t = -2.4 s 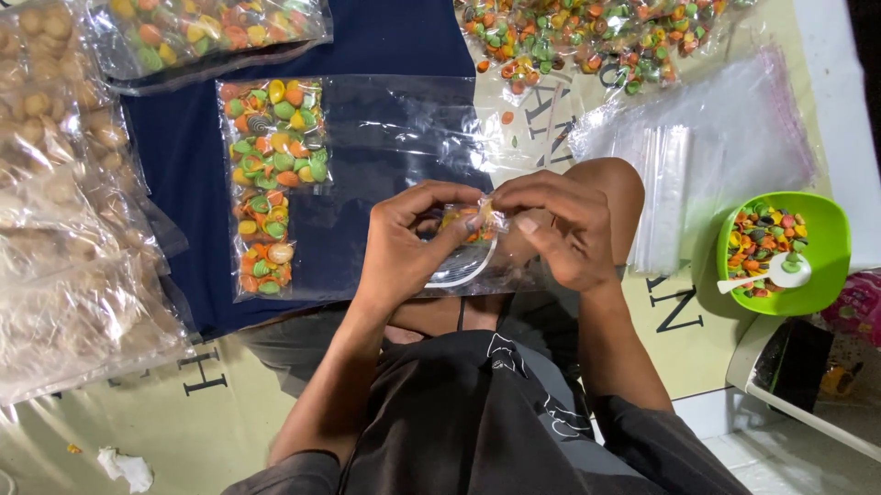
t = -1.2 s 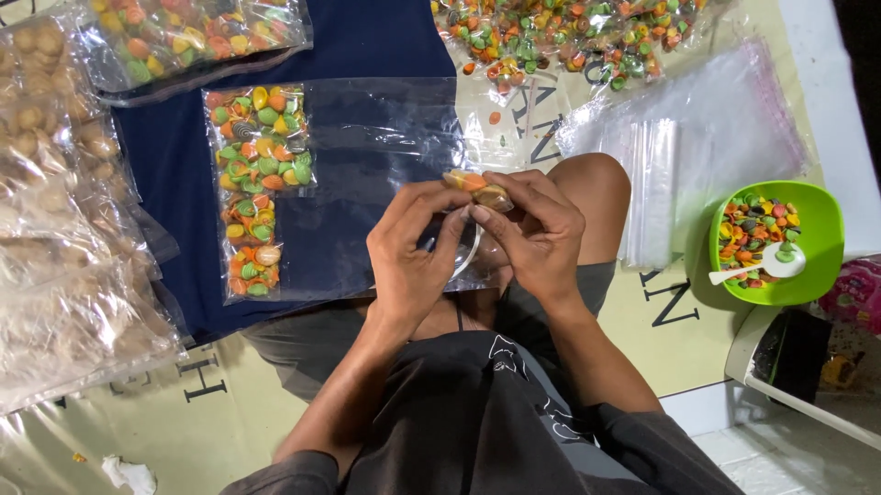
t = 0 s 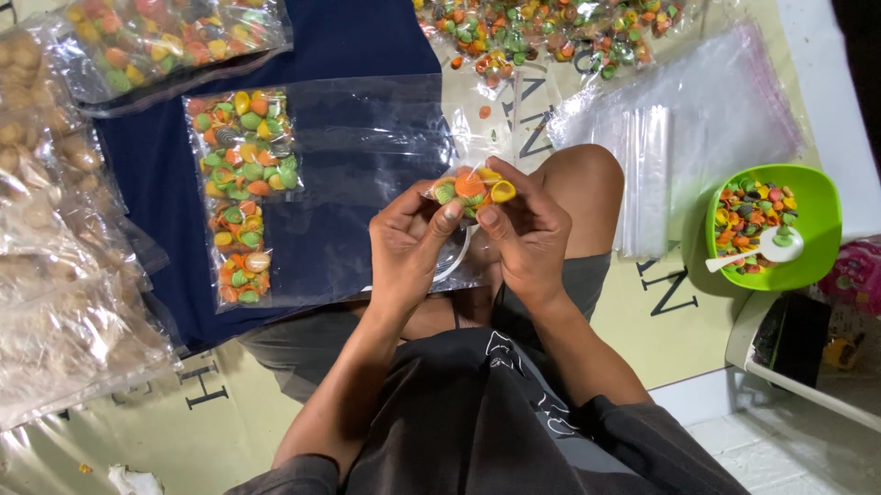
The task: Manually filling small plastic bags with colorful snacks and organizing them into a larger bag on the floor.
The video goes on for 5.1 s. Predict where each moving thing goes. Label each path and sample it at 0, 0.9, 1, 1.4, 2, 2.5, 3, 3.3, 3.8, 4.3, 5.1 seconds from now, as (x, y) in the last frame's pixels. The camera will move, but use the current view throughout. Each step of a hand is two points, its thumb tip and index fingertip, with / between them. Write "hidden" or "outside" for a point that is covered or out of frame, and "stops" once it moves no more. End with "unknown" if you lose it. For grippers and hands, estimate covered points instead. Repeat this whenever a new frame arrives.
large clear plastic bag of snack packets: (347, 190) (353, 187) (351, 187) (308, 202) (244, 236) (233, 255) (258, 241) (296, 214) (304, 212) (334, 198) (339, 186)
small packet of green, orange and yellow snacks: (471, 190) (551, 170) (536, 178) (477, 196) (347, 222) (268, 262) (233, 256) (247, 226) hidden hidden hidden
left hand: (465, 201)/(466, 188) (486, 205)/(473, 209) (483, 203)/(471, 206) (470, 223)/(466, 215) (426, 247)/(412, 235) (421, 262)/(415, 233) (403, 246)/(396, 207) (251, 192)/(204, 140) (294, 209)/(251, 149) (307, 214)/(266, 150) (325, 233)/(294, 172)
right hand: (482, 213)/(497, 162) (556, 178)/(571, 149) (544, 186)/(556, 156) (498, 214)/(494, 182) (407, 233)/(358, 192) (326, 254)/(286, 245) (277, 243)/(261, 240) (292, 225)/(269, 220) (270, 221)/(279, 215) (513, 180)/(492, 161) (480, 81)/(519, 65)

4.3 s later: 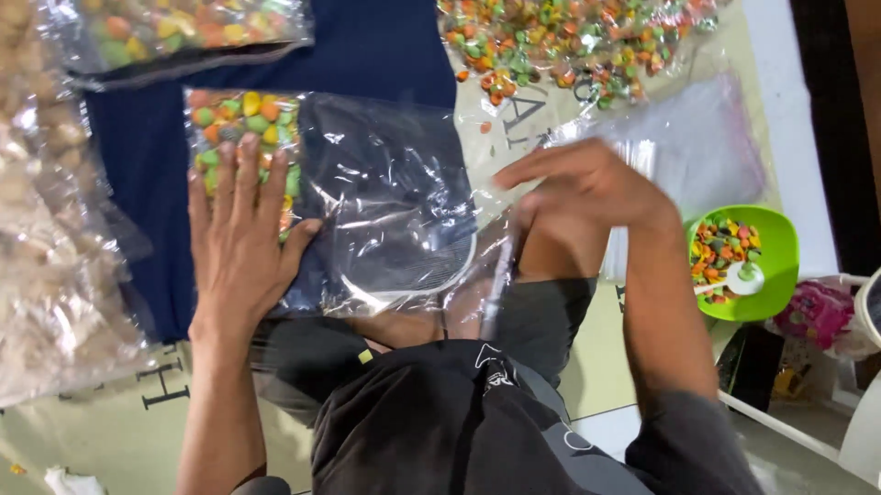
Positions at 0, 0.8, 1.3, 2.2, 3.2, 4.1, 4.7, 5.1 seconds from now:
small packet of mostly orange and yellow snacks: hidden (499, 82) (504, 85) (539, 160) (489, 180) (473, 162) (485, 179) (480, 183)
left hand: (315, 222)/(278, 154) (332, 243)/(303, 178) (334, 243)/(305, 178) (501, 226)/(451, 104) (487, 204)/(473, 171) (479, 204)/(457, 214) (468, 206)/(459, 202) (464, 199)/(468, 176)
right hand: (529, 203)/(509, 183) (483, 99)/(522, 86) (501, 106)/(522, 79) (569, 180)/(585, 90) (516, 178)/(549, 130) (484, 216)/(510, 150) (476, 208)/(492, 143) (480, 207)/(497, 172)

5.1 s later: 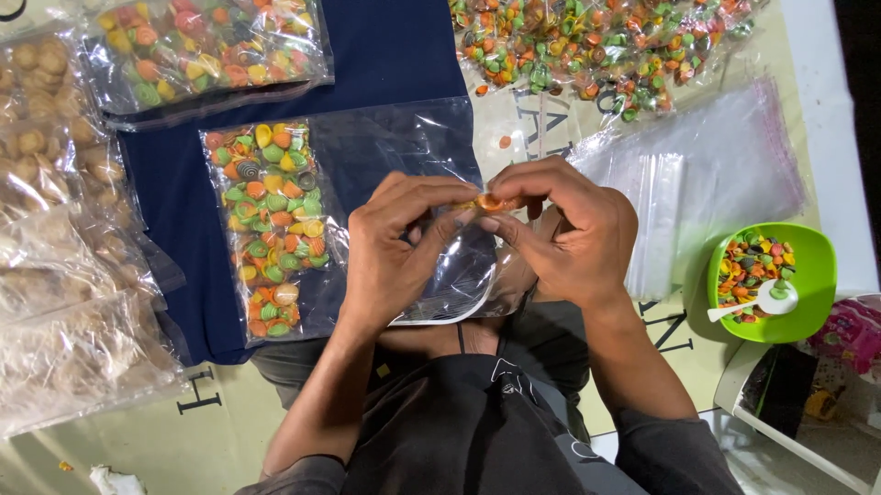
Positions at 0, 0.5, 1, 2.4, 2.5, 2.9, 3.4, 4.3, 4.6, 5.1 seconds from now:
large clear plastic bag of snack packets: (365, 217) (365, 217) (365, 217) (343, 231) (334, 249) (308, 271) (308, 275) (378, 220) (383, 221) (382, 230)
small packet of mostly orange and yellow snacks: (485, 203) (493, 171) (603, 146) (455, 234) (423, 253) (388, 221) (343, 287) (326, 273) stops
left hand: (468, 219)/(472, 197) (474, 207)/(483, 208) (512, 285)/(492, 249) (483, 291)/(493, 285) (477, 305)/(488, 299) (446, 344)/(473, 321) (452, 348)/(480, 333) (379, 324)/(276, 263) (372, 316)/(288, 258) (361, 306)/(288, 248)
right hand: (485, 226)/(501, 193) (504, 202)/(527, 158) (616, 154)/(630, 137) (480, 270)/(450, 230) (457, 294)/(424, 237) (404, 227)/(391, 204) (356, 297)/(335, 276) (331, 273)/(317, 272) (336, 281)/(319, 280) (342, 263)/(312, 246)

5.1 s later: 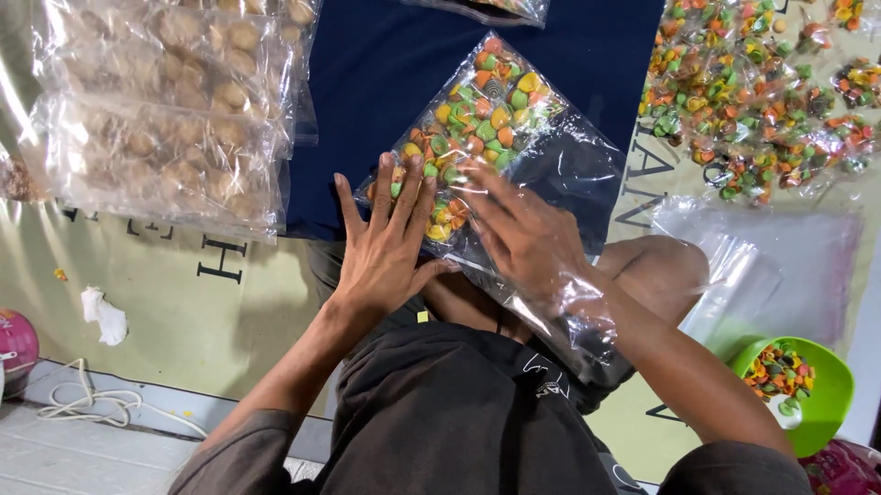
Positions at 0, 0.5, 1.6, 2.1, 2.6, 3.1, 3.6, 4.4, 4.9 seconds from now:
large clear plastic bag of snack packets: (507, 206) (508, 208) (535, 242) (539, 286) (530, 269) (531, 254) (527, 166) (530, 182) (558, 135)
left hand: (449, 263)/(432, 176) (445, 263)/(451, 186) (444, 252)/(486, 220) (465, 270)/(502, 243) (469, 286)/(477, 270) (433, 208)/(446, 207) (442, 206)/(422, 136) (444, 190)/(444, 184) (455, 159)/(456, 149)
right hand: (480, 216)/(466, 186) (467, 237)/(467, 233) (692, 430)/(662, 377) (600, 267)/(612, 230) (603, 282)/(580, 261) (614, 221)/(618, 222) (606, 209)/(647, 165) (632, 212)/(638, 204) (651, 198)/(659, 190)

